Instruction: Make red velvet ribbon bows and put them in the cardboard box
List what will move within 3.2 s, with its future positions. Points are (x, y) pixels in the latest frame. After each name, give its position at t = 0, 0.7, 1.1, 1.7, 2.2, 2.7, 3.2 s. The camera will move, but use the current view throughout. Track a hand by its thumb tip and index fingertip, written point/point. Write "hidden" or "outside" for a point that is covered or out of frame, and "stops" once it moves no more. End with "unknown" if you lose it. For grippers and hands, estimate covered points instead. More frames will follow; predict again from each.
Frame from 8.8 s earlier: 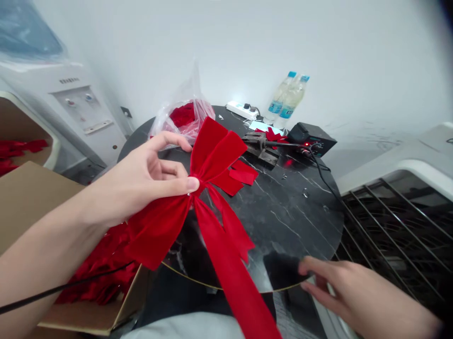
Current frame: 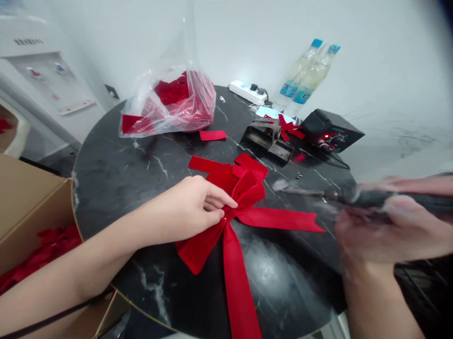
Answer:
red velvet bow: (228, 213) (228, 213) (226, 213) (226, 213) (228, 215) (229, 214) (238, 202)
black soldering iron: hidden (338, 138) (304, 129) (308, 131) stops
left hand: (223, 217)/(237, 210) (224, 217)/(236, 209) (222, 213)/(236, 208) (223, 215)/(237, 211) (222, 220)/(224, 202) (231, 211)/(228, 196) (232, 203)/(231, 181)

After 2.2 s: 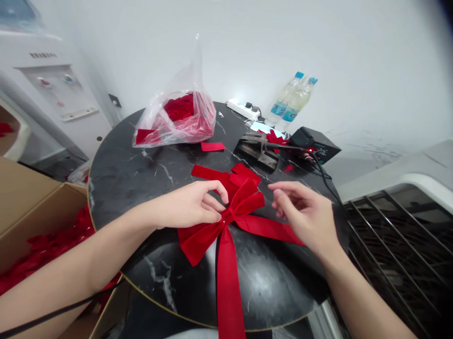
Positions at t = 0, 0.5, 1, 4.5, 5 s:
red velvet bow: (227, 216) (228, 215) (235, 205) hidden hidden
left hand: (222, 220)/(223, 205) (230, 212)/(227, 200) (231, 205)/(230, 187) (59, 251)/(60, 252) outside
right hand: (274, 192)/(268, 189) (238, 222)/(227, 208) (245, 223)/(239, 225) unknown

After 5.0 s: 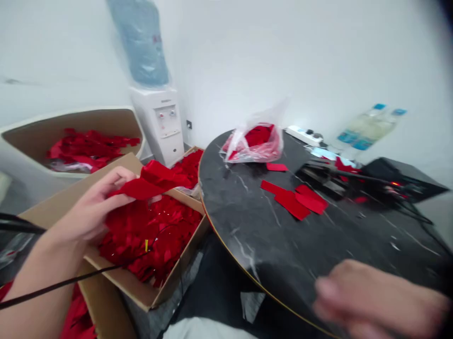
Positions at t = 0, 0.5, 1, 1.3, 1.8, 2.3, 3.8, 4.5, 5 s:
red velvet bow: (140, 193) (242, 201) (297, 221) (307, 239) (307, 239) (307, 239) (307, 239) (307, 239) (311, 232)
short red velvet strip: (312, 198) (312, 198) (309, 192) (325, 195) (327, 196) (328, 199) (317, 208) (327, 220) (316, 247)
left hand: (140, 194)/(130, 188) (250, 211)/(253, 178) (322, 232)/(306, 206) (335, 214)/(322, 178) (340, 210)/(334, 185) (331, 200)/(338, 195) (327, 201)/(332, 204) (339, 215)/(335, 223) (323, 237)/(314, 234)

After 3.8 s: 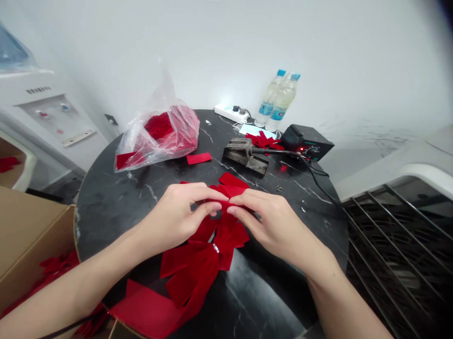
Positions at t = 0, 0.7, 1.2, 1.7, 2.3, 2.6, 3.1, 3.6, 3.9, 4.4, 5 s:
red velvet bow: (215, 249) (215, 249) (212, 244) (194, 291) (210, 267) (209, 273) (212, 272) (219, 267) (224, 270) (227, 269) (230, 272)
short red velvet strip: (226, 204) (225, 225) (229, 250) (249, 262) (268, 243) (223, 261) (217, 259) (224, 254) (228, 254) (232, 256) (236, 259)
left hand: (220, 203)/(229, 202) (210, 234)/(218, 238) (219, 250)/(219, 242) (205, 317)/(207, 305) (213, 255)/(225, 270) (217, 278)/(227, 263) (211, 284)/(195, 274) (221, 277)/(212, 259) (223, 270)/(218, 264) (228, 275)/(224, 266) (226, 271)/(225, 271)
right hand: (232, 209)/(226, 212) (228, 239)/(231, 253) (243, 275)/(247, 285) (266, 314)/(281, 334) (284, 270)/(292, 285) (222, 301)/(227, 316) (208, 289)/(217, 307) (227, 287)/(230, 298) (233, 287)/(235, 299) (235, 286)/(238, 295) (238, 292)/(240, 304)

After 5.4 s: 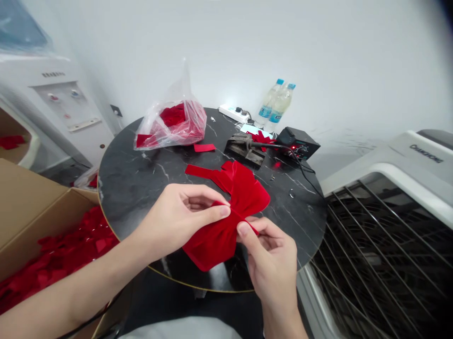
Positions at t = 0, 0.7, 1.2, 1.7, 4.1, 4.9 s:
red velvet bow: (234, 216) (234, 227) (236, 232) (237, 230) (209, 226) (213, 239)
short red velvet strip: (236, 218) (237, 228) (239, 231) (240, 229) (222, 234) (215, 232)
left hand: (232, 217)/(230, 209) (230, 228)/(217, 213) (235, 234)/(226, 220) (234, 232)/(219, 216) (211, 223)/(217, 220) (219, 244)/(214, 206)
right hand: (239, 227)/(241, 236) (243, 235)/(249, 241) (245, 237)/(250, 242) (244, 235)/(250, 242) (253, 256)/(247, 251) (226, 243)/(218, 241)

